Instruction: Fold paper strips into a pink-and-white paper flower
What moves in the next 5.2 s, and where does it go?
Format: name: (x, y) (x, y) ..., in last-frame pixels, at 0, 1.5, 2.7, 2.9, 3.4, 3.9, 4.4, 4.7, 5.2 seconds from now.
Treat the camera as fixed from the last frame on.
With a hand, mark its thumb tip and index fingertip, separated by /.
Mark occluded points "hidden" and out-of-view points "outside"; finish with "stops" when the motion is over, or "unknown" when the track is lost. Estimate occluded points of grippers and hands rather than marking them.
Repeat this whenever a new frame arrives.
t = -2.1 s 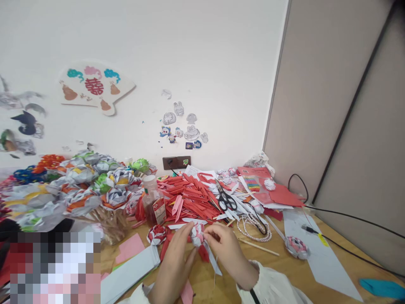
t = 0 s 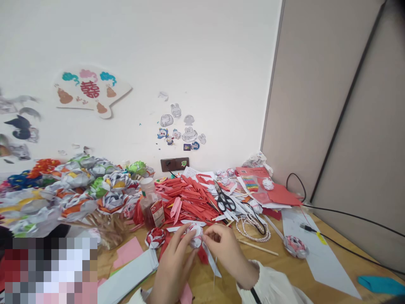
left hand: (189, 246)/(196, 232) (191, 247)/(198, 234) (189, 247)/(193, 230) (195, 249)/(192, 228) (192, 239)/(187, 222) (192, 239)/(185, 223) (194, 241)/(187, 227) stops

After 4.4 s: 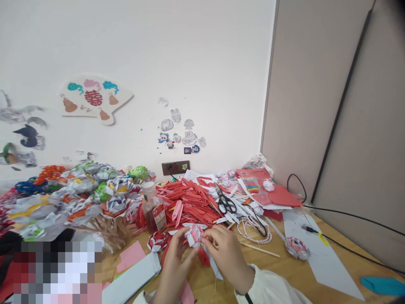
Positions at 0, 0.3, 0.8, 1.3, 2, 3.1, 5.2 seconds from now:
pink-and-white paper flower: (194, 235) (193, 234) (193, 236) (193, 236) (195, 236) (199, 240) (198, 244)
left hand: (195, 244)/(188, 230) (194, 243)/(186, 230) (194, 243)/(186, 229) (194, 245)/(188, 230) (195, 246)/(189, 231) (194, 253)/(197, 239) unknown

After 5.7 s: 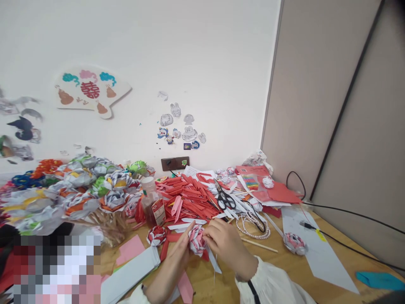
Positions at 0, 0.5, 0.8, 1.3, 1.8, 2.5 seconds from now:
right hand: (202, 234)/(204, 241) (205, 233)/(206, 236) (206, 230)/(204, 232) (208, 230)/(205, 234) stops

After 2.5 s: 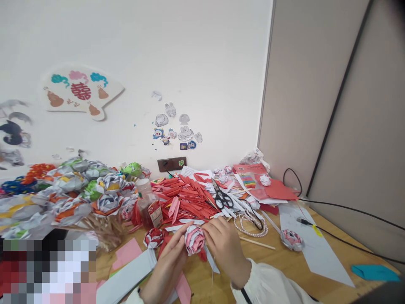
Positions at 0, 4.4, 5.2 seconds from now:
pink-and-white paper flower: (195, 239) (191, 257) (190, 241)
left hand: (186, 235)/(191, 221) (190, 236)/(199, 235) (184, 231)/(192, 227)
right hand: (205, 228)/(201, 234) (198, 237)/(192, 238) (201, 232)/(197, 233)

